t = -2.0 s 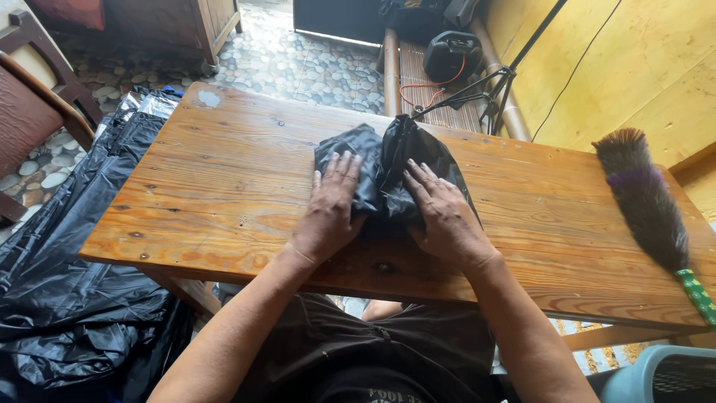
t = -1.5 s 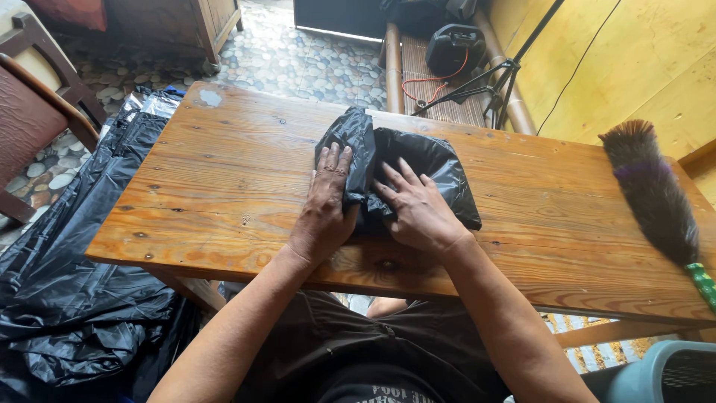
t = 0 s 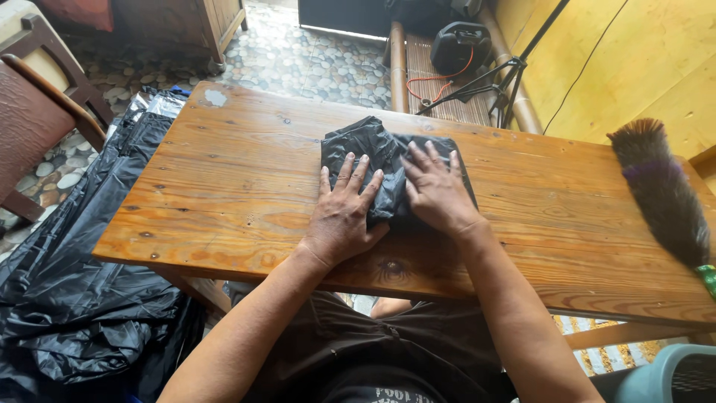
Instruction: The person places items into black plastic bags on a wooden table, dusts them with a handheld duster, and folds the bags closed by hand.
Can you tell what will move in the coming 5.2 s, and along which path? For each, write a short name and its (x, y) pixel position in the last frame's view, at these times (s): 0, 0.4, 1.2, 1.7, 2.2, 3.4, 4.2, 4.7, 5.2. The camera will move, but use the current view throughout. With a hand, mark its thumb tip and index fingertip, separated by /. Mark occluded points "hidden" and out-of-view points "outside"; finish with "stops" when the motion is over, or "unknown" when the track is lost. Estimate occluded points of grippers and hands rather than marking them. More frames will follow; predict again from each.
folded black plastic sheet: (394, 177) (397, 180) (398, 183) (398, 183) (401, 177) (363, 173) (410, 151) (412, 163) (408, 174)
left hand: (387, 229)/(381, 173) (384, 234)/(383, 183) (404, 184)/(393, 164) (404, 194)/(392, 168) (402, 194)/(392, 167) (366, 143)/(332, 147) (390, 150)/(369, 157) (407, 175)/(377, 154) (407, 177)/(384, 157)
right hand: (405, 182)/(396, 159) (407, 174)/(399, 159) (402, 185)/(402, 160) (438, 180)/(467, 158) (456, 178)/(459, 173) (384, 220)/(358, 181) (401, 174)/(414, 169) (421, 156)/(450, 127) (450, 134)/(449, 144)

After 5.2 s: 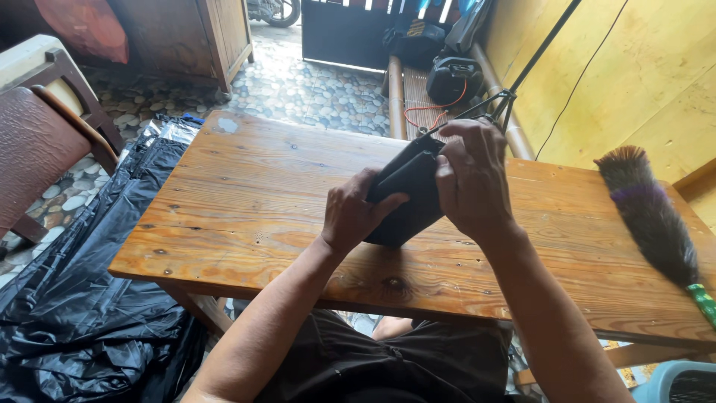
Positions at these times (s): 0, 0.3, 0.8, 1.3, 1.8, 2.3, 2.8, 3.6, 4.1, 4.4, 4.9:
folded black plastic sheet: (407, 193) (411, 198) (415, 206) (415, 229) (433, 210) (427, 213) (427, 220) (414, 224) (411, 224) (411, 224) (414, 216)
left hand: (407, 195)/(385, 178) (411, 205)/(388, 187) (424, 192)/(397, 188) (437, 185)/(422, 177) (428, 191)/(400, 186) (409, 190)/(403, 176) (401, 180)/(396, 179) (399, 196)/(377, 173) (398, 198)/(374, 178) (397, 198)/(373, 179) (403, 177)/(390, 185)
right hand: (445, 156)/(444, 165) (419, 162)/(439, 168) (444, 147)/(442, 113) (439, 163)/(448, 193) (465, 161)/(468, 190) (428, 175)/(442, 193) (414, 170)/(434, 190) (389, 165)/(401, 193) (387, 166)/(397, 192) (386, 166)/(396, 191) (402, 161)/(409, 186)

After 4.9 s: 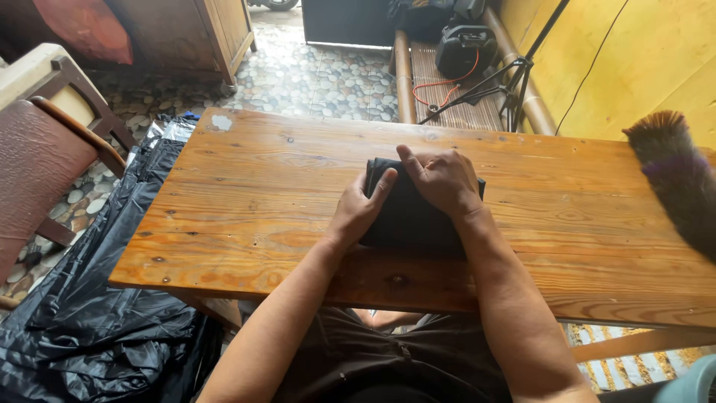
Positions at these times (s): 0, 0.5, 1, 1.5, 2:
left hand: (401, 168)/(390, 176) (387, 163)/(385, 175) (384, 162)/(385, 171) (380, 165)/(367, 174) (412, 195)/(368, 167)
right hand: (400, 149)/(411, 175) (423, 134)/(409, 146) (387, 160)/(399, 165) (385, 163)/(399, 169) (375, 167)/(393, 178)

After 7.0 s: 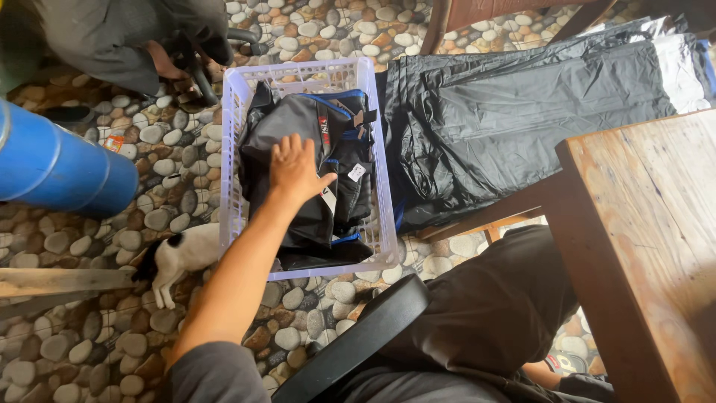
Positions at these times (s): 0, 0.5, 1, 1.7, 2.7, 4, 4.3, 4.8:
black pouch with blue trim: (300, 146) (384, 39) outside outside outside hidden hidden hidden
left hand: (331, 178)/(309, 152) (335, 65)/(330, 57) outside outside outside unknown

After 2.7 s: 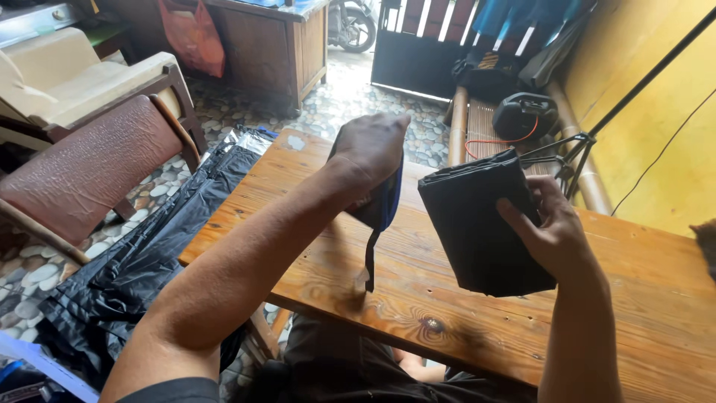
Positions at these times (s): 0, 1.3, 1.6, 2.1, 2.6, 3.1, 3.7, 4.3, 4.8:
folded black plastic sheet: (487, 226) (478, 221) (477, 231) (479, 249) (475, 245) (469, 255) (442, 224) (457, 238) (451, 238)
black pouch with blue trim: (371, 185) (428, 102) (453, 108) (459, 106) (484, 134) (468, 140) (415, 111) (460, 149) (451, 152)
left hand: (385, 140)/(403, 130) (479, 150)/(485, 139) (492, 174)/(489, 173) (494, 200)/(517, 181) (459, 192)/(449, 154) (468, 224)/(451, 198) (430, 181)/(414, 175) (466, 220)/(447, 203) (455, 220)/(438, 208)
right hand: (504, 205)/(513, 192) (460, 200)/(484, 170) (469, 202)/(491, 172) (485, 204)/(500, 194) (503, 211)/(522, 194) (497, 216)/(516, 196) (456, 239)/(468, 214) (479, 217)/(493, 203) (462, 227)/(464, 221)

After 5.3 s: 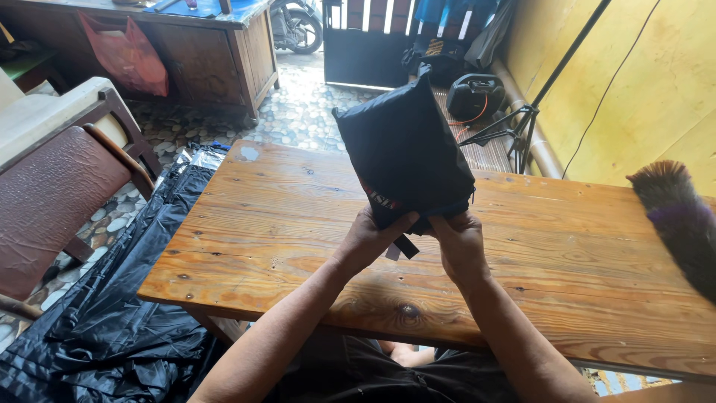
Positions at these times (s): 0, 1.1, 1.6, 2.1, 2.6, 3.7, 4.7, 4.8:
black pouch with blue trim: (407, 154) (460, 224) (454, 249) (456, 251) (455, 252) (445, 252) stops
left hand: (413, 215)/(406, 216) (444, 241)/(444, 222) (453, 224)/(452, 215) (448, 221)/(443, 223) (449, 217)/(442, 222) (442, 225)/(447, 204) (450, 246)/(429, 222) (449, 240)/(439, 214)
right hand: (427, 211)/(430, 199) (476, 220)/(476, 207) (478, 239)/(479, 225) (488, 224)/(476, 213) (484, 223)/(489, 216) (472, 241)/(463, 228) stops

